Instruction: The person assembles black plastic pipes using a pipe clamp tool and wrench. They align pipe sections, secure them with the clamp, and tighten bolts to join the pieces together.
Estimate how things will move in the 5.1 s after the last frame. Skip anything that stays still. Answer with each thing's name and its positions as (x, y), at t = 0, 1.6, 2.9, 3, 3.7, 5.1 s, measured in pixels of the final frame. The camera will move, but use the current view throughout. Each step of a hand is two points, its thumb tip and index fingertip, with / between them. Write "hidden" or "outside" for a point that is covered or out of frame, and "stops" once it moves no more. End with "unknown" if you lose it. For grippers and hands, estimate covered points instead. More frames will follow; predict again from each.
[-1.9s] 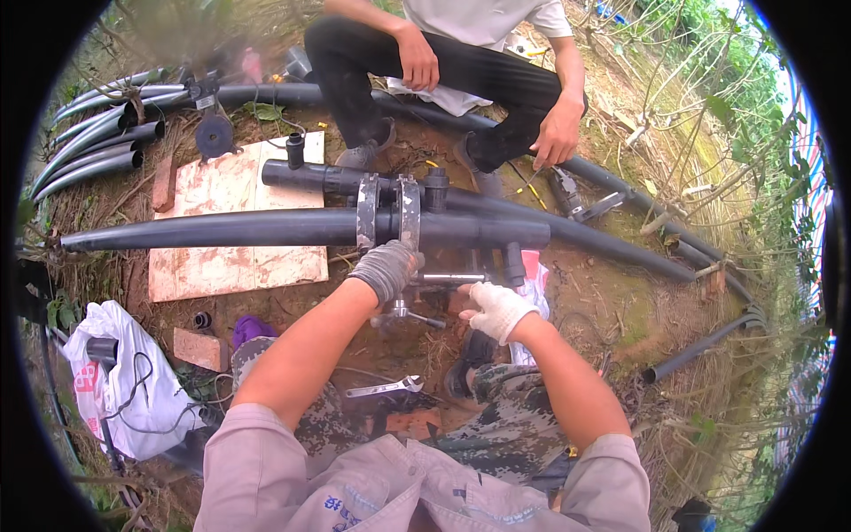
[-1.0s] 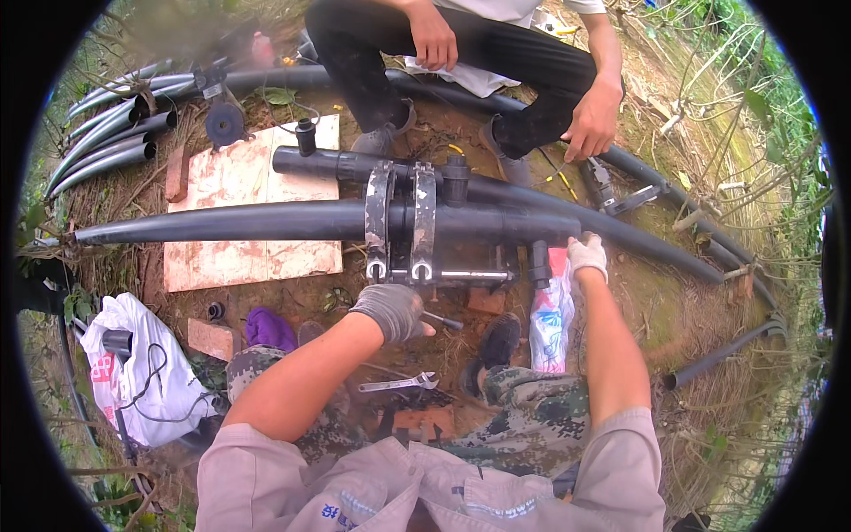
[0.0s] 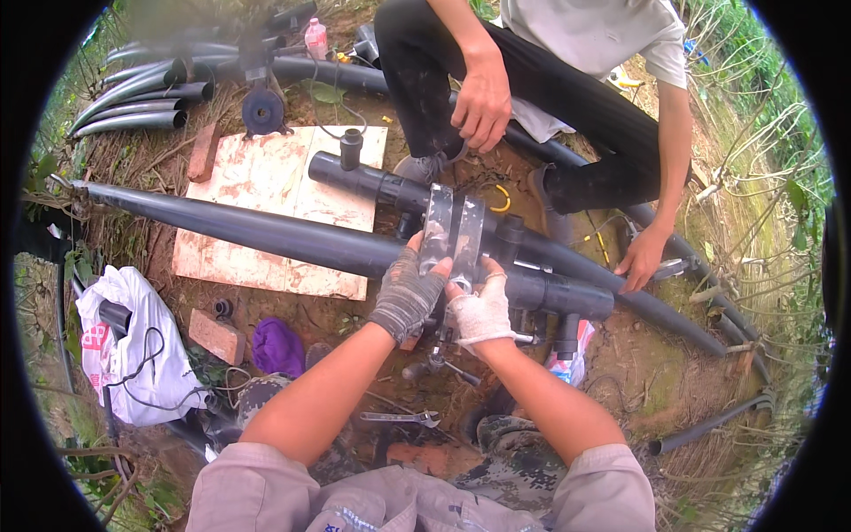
black plastic pipe with two tee fittings: (372, 254) (353, 247) (237, 207) (238, 205) (229, 204) (236, 195)
metal double-ring pipe clamp: (451, 253) (434, 262) stops
left hand: (447, 262)/(429, 235) (466, 276)/(449, 260) (287, 232)/(269, 236) (291, 235)/(272, 237) (317, 248)/(292, 234) (317, 230)/(309, 233)
right hand: (447, 287)/(481, 264) (617, 288)/(614, 299) (348, 220)/(371, 217) (349, 220)/(373, 216) (356, 227)/(377, 216) (560, 301)/(568, 287)

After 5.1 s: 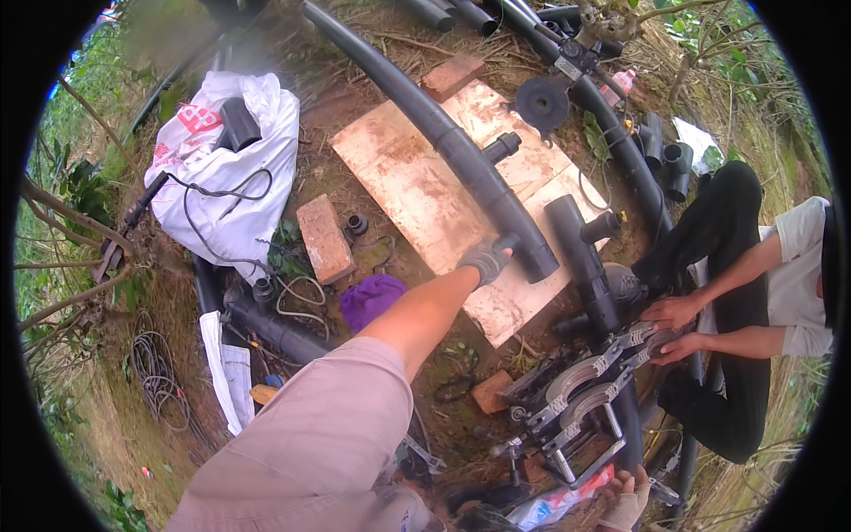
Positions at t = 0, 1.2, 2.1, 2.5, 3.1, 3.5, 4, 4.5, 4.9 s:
black plastic pipe with two tee fittings: (451, 141) (445, 145) (447, 143) (448, 143) (441, 135) (436, 133) (425, 136) (414, 153) (414, 159)
left hand: (509, 252)/(493, 242) (500, 270)/(497, 251) (507, 265)/(493, 245) (509, 266)/(497, 247) (504, 275)/(498, 243) (523, 262)/(515, 235) (571, 230)/(559, 226) (550, 246)/(541, 242) (551, 237)/(533, 241)
right hand: (626, 475)/(633, 466) (620, 465)/(624, 451) (624, 445)/(629, 436) (636, 443)/(644, 435) (591, 338)/(599, 312) (554, 268)/(532, 273) (537, 279)/(504, 292) (524, 296)/(486, 313) (535, 298)/(500, 315)

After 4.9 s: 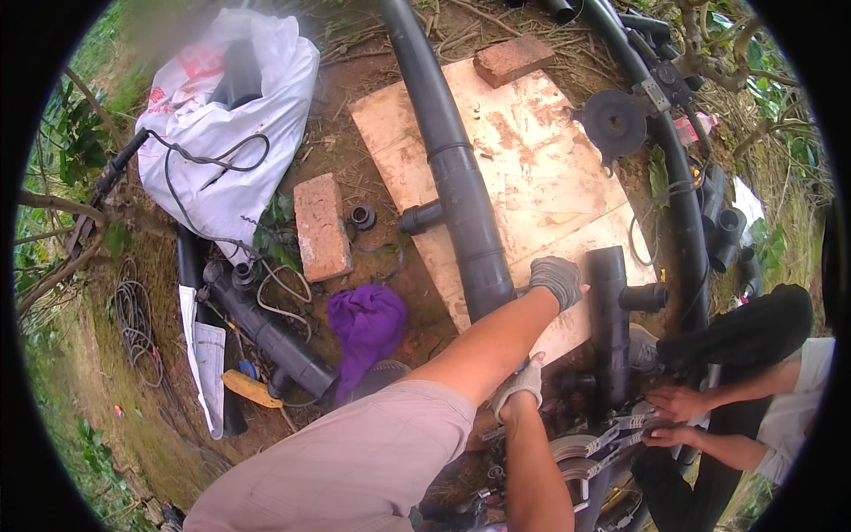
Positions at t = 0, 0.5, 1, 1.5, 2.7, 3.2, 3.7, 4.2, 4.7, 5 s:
black plastic pipe with two tee fittings: (449, 154) (437, 159) (442, 166) (434, 163) (434, 163) (434, 163) (444, 163) (463, 143) (510, 145) (502, 145)
metal double-ring pipe clamp: (581, 456) (581, 456) (581, 456) (581, 456) (538, 500) (545, 504) (593, 462) stops
left hand: (585, 287)/(563, 282) (574, 288)/(553, 282) (470, 188)/(440, 143) (442, 276)/(429, 238) (511, 510)/(525, 481) (543, 499)/(551, 456) (476, 281)/(448, 266) (498, 261)/(467, 253) (504, 256)/(519, 299) (495, 264)/(491, 270)
right hand: (547, 351)/(504, 353) (475, 365)/(522, 348) (464, 409)/(508, 380) (429, 519)/(452, 490) outside outside/(562, 523) (538, 317)/(555, 309) (569, 276)/(568, 279) (492, 306)/(508, 295) (487, 313)/(498, 300)

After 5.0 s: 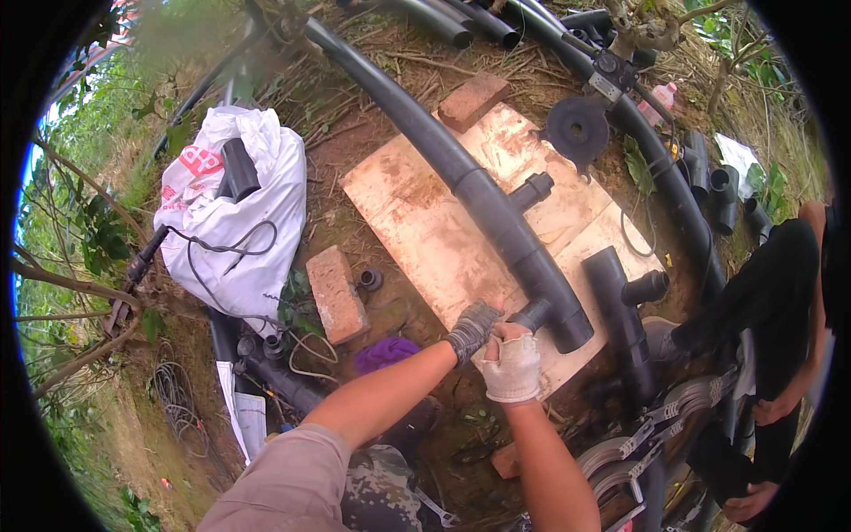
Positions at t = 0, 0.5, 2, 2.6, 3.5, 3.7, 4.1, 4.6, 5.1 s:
metal double-ring pipe clamp: (616, 462) (616, 462) (621, 506) (596, 491) stops
left hand: (501, 296)/(501, 303) (475, 200)/(471, 167) outside outside outside outside outside/(535, 531) outside outside
right hand: (495, 342)/(501, 328) (489, 349)/(490, 334) outside outside outside outside outside outside outside

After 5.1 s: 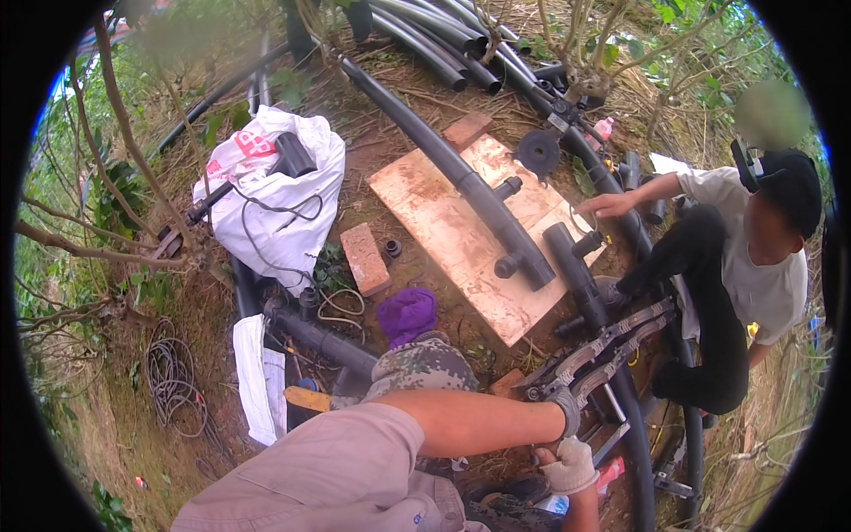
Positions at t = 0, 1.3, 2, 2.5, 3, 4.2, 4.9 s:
black plastic pipe with two tee fittings: (471, 185) (471, 185) (481, 185) (477, 148) (515, 188) (541, 160) (524, 165)
metal double-ring pipe clamp: (585, 371) (596, 373) (592, 365) (592, 365) (592, 365) (616, 351) (620, 342)
left hand: (552, 440)/(557, 432) (577, 394)/(576, 378) (513, 273)/(506, 258) (532, 250)/(521, 239) (577, 319)/(562, 289) (559, 337)/(549, 326) (572, 329)/(562, 321)
right hand: (536, 457)/(541, 454) (543, 463)/(553, 445) (562, 470)/(572, 444) (596, 433)/(594, 417) (621, 312)/(602, 315) (599, 350)/(609, 334) (602, 352)/(608, 337)

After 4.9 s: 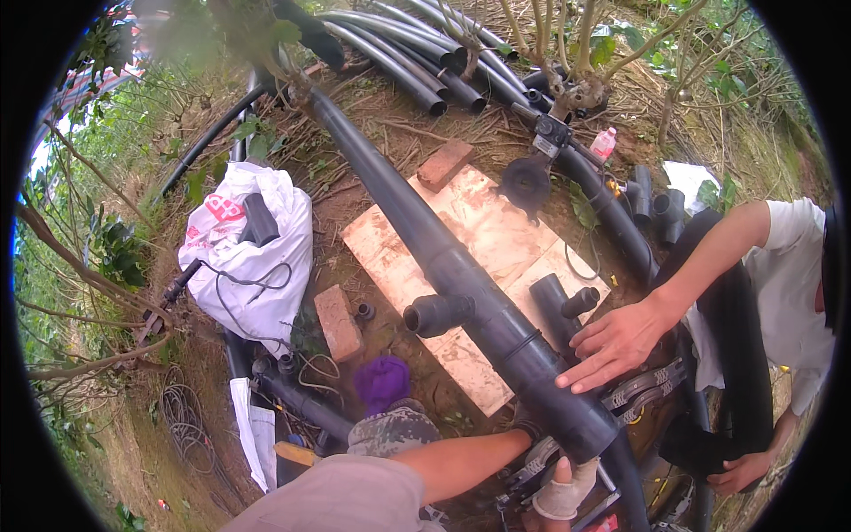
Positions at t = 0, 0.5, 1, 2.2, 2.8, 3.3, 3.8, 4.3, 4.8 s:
black plastic pipe with two tee fittings: (448, 265) (453, 275) (427, 267) (431, 266) (442, 268) (430, 263) (444, 264) (464, 258) (432, 253)
metal double-ring pipe clamp: (614, 412) (556, 460) (552, 458) (555, 457) (548, 458) (552, 456) (542, 458) (600, 427) (559, 450)
left hand: (561, 397)/(552, 384) (564, 404)/(557, 387) (566, 392)/(558, 381) (563, 389)/(556, 382) (565, 394)/(554, 382) (566, 392)/(557, 383) (560, 408)/(551, 389) (558, 410)/(550, 394) (586, 401)/(583, 378)
right hand: (564, 461)/(582, 434) (567, 458)/(587, 433) (574, 455)/(589, 432) (572, 453)/(593, 429) (571, 452)/(594, 425) (575, 450)/(592, 427) (557, 461)/(585, 434) (539, 478)/(571, 446) (603, 449)/(617, 427)

